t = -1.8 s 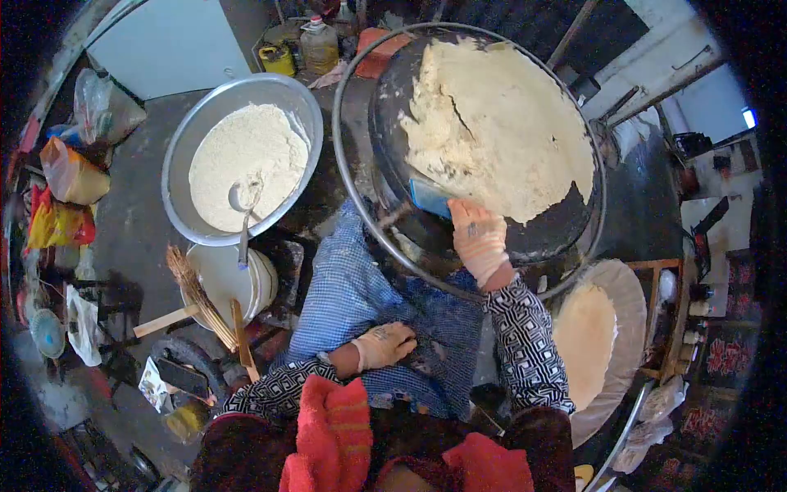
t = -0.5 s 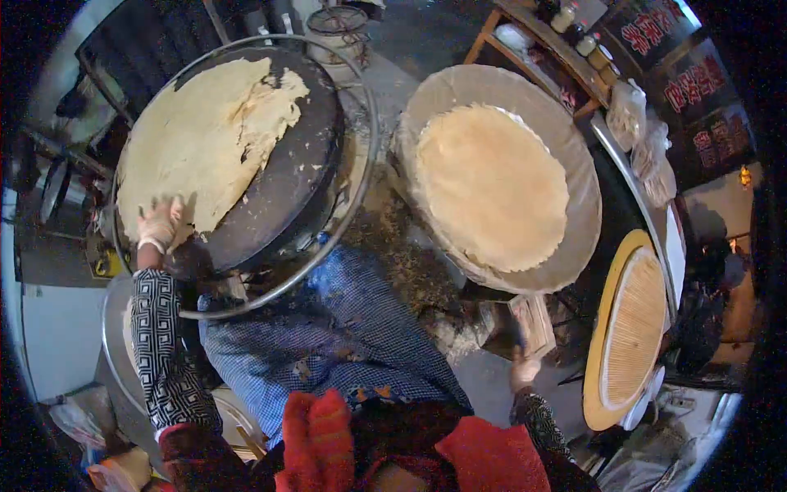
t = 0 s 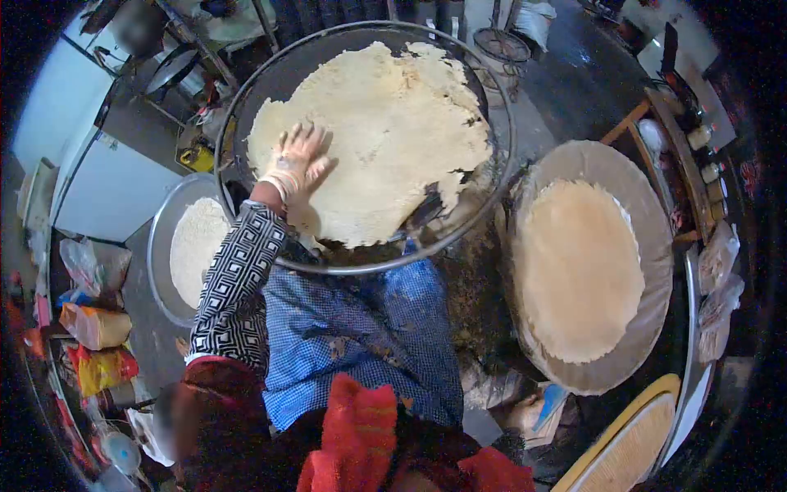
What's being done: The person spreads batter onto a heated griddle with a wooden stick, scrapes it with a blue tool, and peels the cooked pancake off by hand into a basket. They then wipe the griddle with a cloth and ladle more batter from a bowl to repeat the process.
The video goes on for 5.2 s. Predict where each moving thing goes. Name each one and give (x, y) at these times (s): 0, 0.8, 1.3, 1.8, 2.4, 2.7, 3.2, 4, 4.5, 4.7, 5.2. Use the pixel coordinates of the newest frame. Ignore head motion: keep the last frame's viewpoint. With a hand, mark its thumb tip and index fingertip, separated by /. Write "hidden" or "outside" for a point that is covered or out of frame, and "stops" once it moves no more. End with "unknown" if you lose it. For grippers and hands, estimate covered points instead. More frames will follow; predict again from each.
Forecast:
large thin pancake: (371, 141) (367, 147) (517, 191) (637, 208) (583, 274) (585, 274) (574, 272) stops
round black griddle with metal ring: (363, 141) (363, 141) (350, 133) (361, 137) (348, 121) (353, 117) (359, 127) stops
left hand: (327, 162)/(323, 134) (308, 223)/(299, 198) (323, 270)/(310, 261) (299, 269)/(287, 250) (269, 259)/(264, 236) (311, 267)/(300, 248) (458, 377)/(477, 348) (415, 349)/(430, 331) (410, 346)/(426, 330) (407, 346)/(424, 330) (419, 364)/(436, 344)
right hand: (526, 394)/(542, 392) (466, 195)/(461, 187) (630, 205)/(620, 201) (655, 202)/(659, 201) (528, 272)/(530, 270) (534, 270)/(531, 274) (499, 285)/(499, 288) (463, 228)/(466, 230) (465, 246)/(469, 245) (464, 271)/(470, 269) (522, 352)/(540, 343)

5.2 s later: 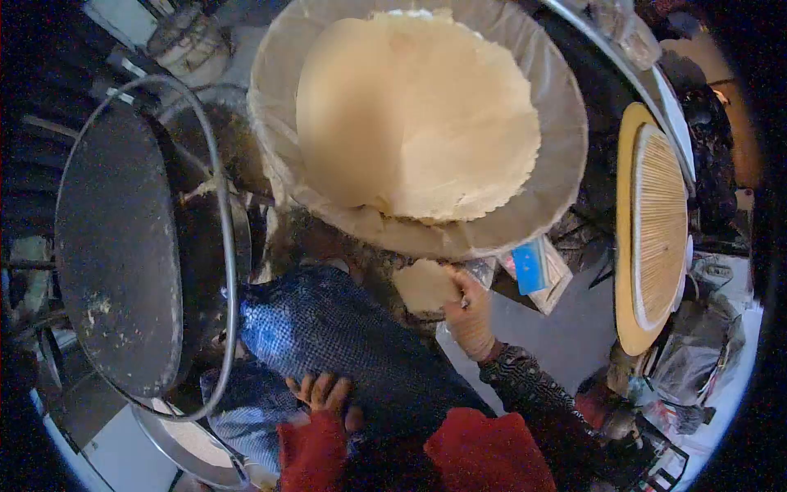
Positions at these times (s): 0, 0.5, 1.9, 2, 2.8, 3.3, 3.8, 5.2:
blue scraper: (530, 267) (530, 267) (532, 304) (541, 303) (211, 379) (242, 442) (182, 366) (147, 390)
round black griddle with metal ring: (125, 248) (125, 248) (125, 248) (125, 248) (132, 309) (118, 399) (118, 344) (114, 361)
left hand: (355, 406)/(346, 381) (230, 422)/(205, 413) (299, 445)/(281, 432) (274, 457)/(259, 444) (135, 429)/(137, 424) (256, 448)/(244, 444) (147, 425)/(146, 424) (226, 430)/(209, 428)
right hand: (437, 295)/(447, 266) (531, 222)/(554, 195) (526, 311)/(525, 292) (551, 300)/(546, 283) (194, 365)/(193, 370) (242, 447)/(217, 447) (182, 361)/(175, 367) (140, 380)/(138, 380)

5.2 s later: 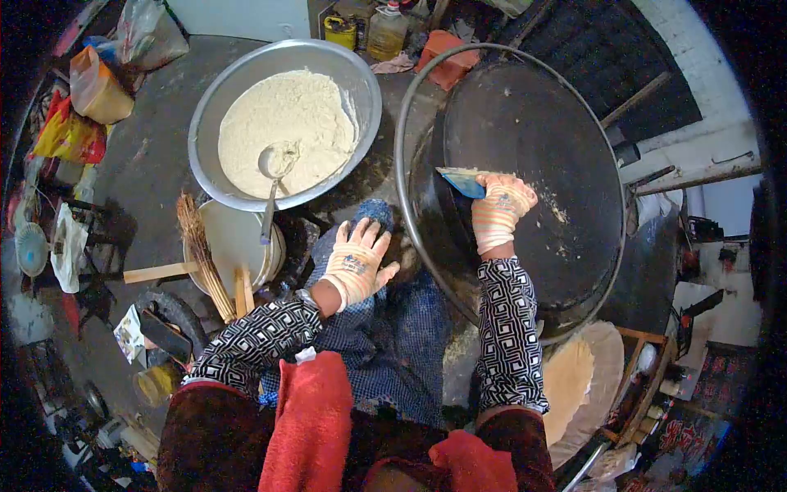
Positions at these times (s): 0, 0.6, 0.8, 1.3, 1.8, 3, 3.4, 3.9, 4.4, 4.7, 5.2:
blue scraper: (465, 182) (470, 175) (471, 177) (480, 175) (487, 173) hidden outside (449, 481) stops
left hand: (393, 269)/(385, 234) (389, 90)/(387, 99) (397, 120)/(398, 140) (411, 347)/(420, 331) (371, 292)/(367, 259) (374, 306)/(376, 278) (405, 340)/(421, 322) (422, 430)/(442, 423) (403, 433)/(415, 425) (410, 392)/(426, 409) (421, 422)/(444, 414)
right hand: (487, 191)/(482, 180) (489, 175)/(492, 177) (493, 189)/(489, 178) (500, 179)/(499, 181) (507, 186)/(504, 178) (586, 396)/(583, 401) outside (415, 440)/(430, 439) (405, 393)/(410, 389) (390, 394)/(396, 391) (394, 420)/(397, 418)

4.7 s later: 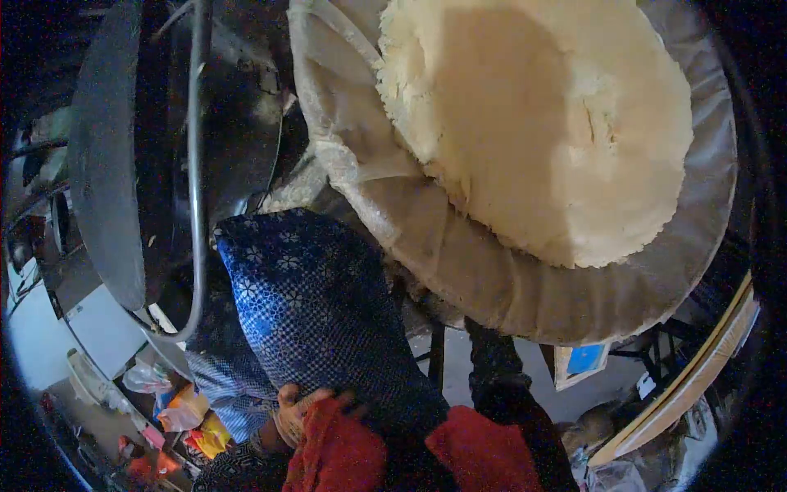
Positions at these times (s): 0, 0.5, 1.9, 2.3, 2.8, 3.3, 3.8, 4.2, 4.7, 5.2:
round black griddle with metal ring: (117, 154) (117, 154) (117, 154) (152, 119) (104, 186) (84, 229) (150, 136) (128, 153) (131, 142) (131, 142)
grey wiping cloth: hidden hidden (110, 246) (113, 258) (117, 147) (113, 249) (104, 95) (97, 138) (101, 234) (83, 183)
left hand: (290, 390)/(329, 388) (324, 415)/(324, 394) (124, 351)/(111, 332) (111, 271)/(120, 267) (169, 305)/(181, 301) (185, 400)/(180, 385) (107, 287)/(111, 279) (138, 313)/(153, 311) (195, 361)/(176, 343) (191, 352)/(175, 336)
right hand: (449, 289)/(456, 273) (437, 345)/(445, 334) (122, 240)/(100, 213) (114, 290)/(95, 257) (136, 151)/(117, 99) (113, 291)/(94, 257) (94, 120)/(99, 75) (101, 180)/(90, 133) (114, 246)/(88, 223) (84, 213)/(72, 188)

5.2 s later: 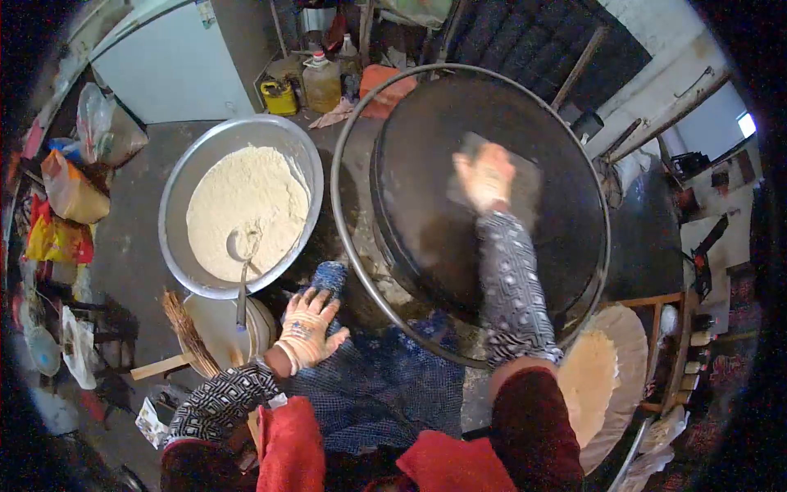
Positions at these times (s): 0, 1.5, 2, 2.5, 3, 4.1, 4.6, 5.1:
grey wiping cloth: (498, 180) (556, 278) (480, 151) (553, 282) (448, 165) (413, 219) (528, 279) (442, 238)
left hand: (345, 334)/(336, 301) (337, 331)/(329, 302) (334, 325)/(324, 300) (331, 329)/(323, 303) (339, 325)/(331, 301) (338, 326)/(330, 302) (335, 324)/(325, 300) (332, 233)/(323, 221)
right hand: (462, 163)/(485, 147) (536, 269)/(563, 251) (446, 142)/(476, 128) (532, 271)/(558, 253) (408, 166)/(438, 140) (379, 245)/(392, 197) (500, 265)/(536, 249) (400, 238)/(437, 202)

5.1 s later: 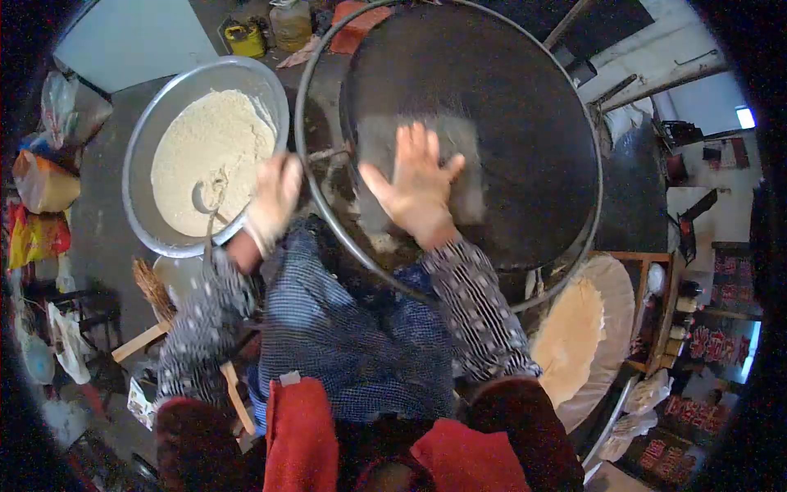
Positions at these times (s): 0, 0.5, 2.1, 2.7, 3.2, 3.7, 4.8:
round black griddle with metal ring: (470, 135) (486, 146) (473, 133) stops
grey wiping cloth: (422, 170) (532, 238) hidden hidden hidden hidden hidden
flat wooden spreading stick: hidden hidden hidden (215, 357) (217, 317) (190, 340) (217, 358)
straw bundle brush: (154, 292) (154, 292) (154, 292) (154, 292) (161, 302) (189, 333) (183, 328)
left hand: (296, 169)/(287, 157) (339, 190)/(349, 207) (414, 451)/(413, 427) (280, 458)/(282, 444) (191, 326)/(164, 322) (218, 370)/(187, 343) (217, 373)/(184, 347)
right hand: (373, 170)/(415, 130) (501, 207)/(540, 204) (485, 392)/(478, 393) (238, 378)/(233, 369) (236, 321)/(237, 310) (214, 350)/(216, 349) (275, 396)/(271, 383)

